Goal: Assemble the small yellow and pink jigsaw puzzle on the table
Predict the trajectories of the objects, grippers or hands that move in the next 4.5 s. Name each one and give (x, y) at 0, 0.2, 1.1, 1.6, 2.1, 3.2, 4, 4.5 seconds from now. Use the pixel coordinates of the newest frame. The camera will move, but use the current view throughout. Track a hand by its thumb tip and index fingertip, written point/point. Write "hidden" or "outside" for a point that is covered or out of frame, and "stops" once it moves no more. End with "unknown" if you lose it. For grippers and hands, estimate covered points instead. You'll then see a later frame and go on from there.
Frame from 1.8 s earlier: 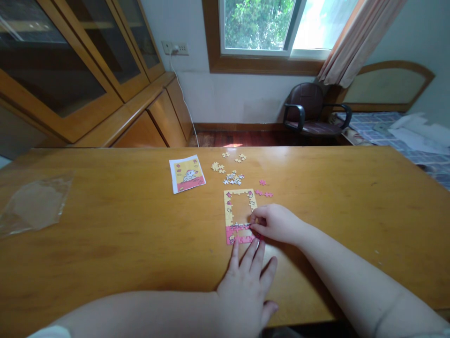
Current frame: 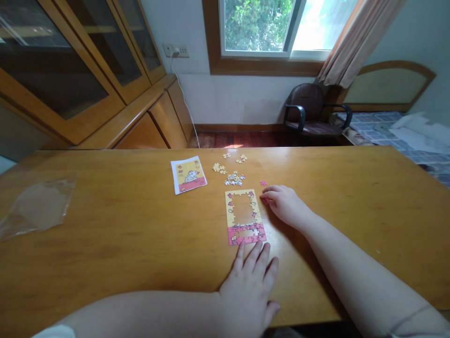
pink puzzle piece: (262, 195) (264, 200) (254, 230) (252, 230) (253, 231) hidden (255, 233) (255, 233)
right hand: (269, 199)/(260, 199) (268, 201)/(262, 202) (258, 234)/(253, 231) stops

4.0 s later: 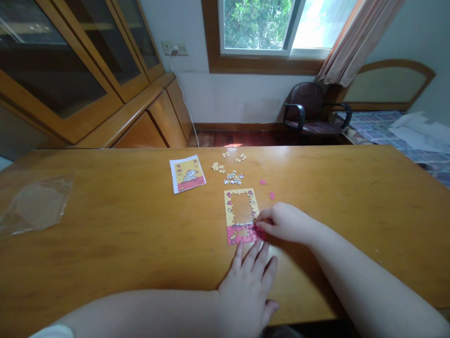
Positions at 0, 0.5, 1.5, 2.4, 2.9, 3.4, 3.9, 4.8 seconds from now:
pink puzzle piece: (272, 195) (272, 197) (238, 231) stops
right hand: (262, 221)/(262, 227) (273, 199)/(273, 200) (243, 232)/(236, 231) (239, 234)/(234, 233) (240, 233)/(234, 232) (244, 238)/(237, 239) (246, 237)/(238, 239) (261, 192)/(260, 184)

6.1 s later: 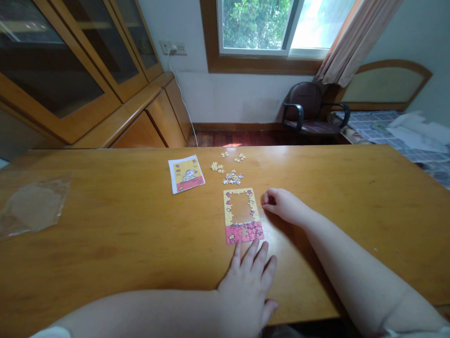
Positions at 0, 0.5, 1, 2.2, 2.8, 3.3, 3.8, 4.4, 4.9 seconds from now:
pink puzzle piece: (265, 202) (268, 202) (266, 204) (244, 229) (243, 231) (244, 232) (245, 233) (247, 234) hidden
right hand: (266, 206)/(266, 205) (268, 207)/(268, 205) (266, 210)/(266, 209) (246, 231)/(243, 232) (244, 230)/(241, 233) (245, 230)/(243, 231) (250, 235)/(255, 241) (248, 211)/(245, 195) (250, 197)/(250, 189)

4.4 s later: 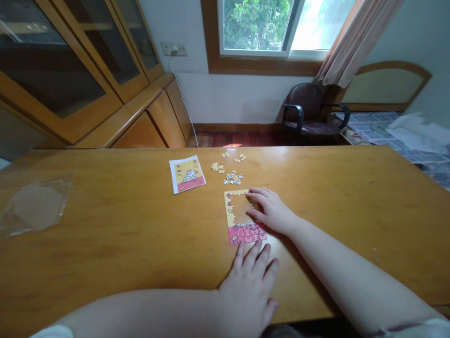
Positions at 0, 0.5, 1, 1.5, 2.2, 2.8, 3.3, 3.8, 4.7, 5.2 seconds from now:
white patterned puzzle piece: (227, 182) (227, 182) (227, 182) (225, 182) (220, 187) (217, 187) (216, 189) (216, 190) (252, 211) (250, 212)
left hand: (278, 303)/(279, 261) (285, 298)/(287, 271) (222, 200)/(218, 203) (221, 185)/(226, 182) (220, 189)/(219, 188) (213, 190)/(219, 188) (218, 190)/(214, 189) (218, 191)/(215, 189) (252, 213)/(252, 213) (248, 211)/(249, 211)
right hand: (248, 211)/(246, 195) (250, 197)/(250, 189) (253, 183)/(252, 181) (257, 178)/(253, 180) (247, 200)/(245, 193) (251, 187)/(251, 192) stops

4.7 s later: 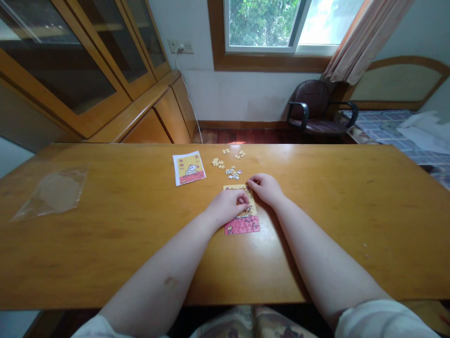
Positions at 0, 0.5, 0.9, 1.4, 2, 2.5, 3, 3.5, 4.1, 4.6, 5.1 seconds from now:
left hand: (247, 206)/(247, 206) (244, 204)/(245, 204) (246, 204)/(247, 204) (243, 210)/(245, 205) (245, 208)/(246, 206) (246, 209)/(247, 207) (231, 190)/(231, 184) (230, 191)/(231, 186) (229, 186)/(229, 180) (235, 190)/(231, 178) (233, 186)/(231, 180)
right hand: (248, 182)/(248, 186) (248, 182)/(248, 186) (248, 182)/(248, 186) (248, 182)/(248, 186) (248, 182)/(248, 186) (248, 182)/(248, 186) (246, 183)/(245, 178) (239, 190)/(239, 176) (244, 183)/(244, 179) (239, 191)/(238, 176) (240, 189)/(239, 178)

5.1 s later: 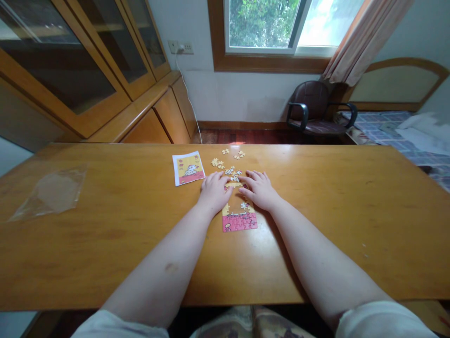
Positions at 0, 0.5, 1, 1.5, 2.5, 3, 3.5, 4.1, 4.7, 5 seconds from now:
yellow and white puzzle piece: hidden hidden hidden hidden hidden hidden (232, 167) (244, 191) (248, 216) (247, 218)
left hand: (232, 186)/(230, 180) (223, 181)/(222, 180) (230, 180)/(229, 181) (229, 178)/(229, 179) (228, 180)/(232, 178) (228, 167)/(228, 166) (233, 167)/(232, 166) (241, 193)/(244, 194) (249, 225)/(247, 221) (248, 242)/(246, 225)
right hand: (239, 189)/(238, 178) (239, 189)/(238, 179) (239, 189)/(238, 179) (239, 188)/(237, 180) (242, 183)/(241, 179) (244, 180)/(244, 176) (247, 177)/(246, 174) (247, 177)/(246, 174) (245, 178)/(246, 175) (245, 181)/(246, 177)

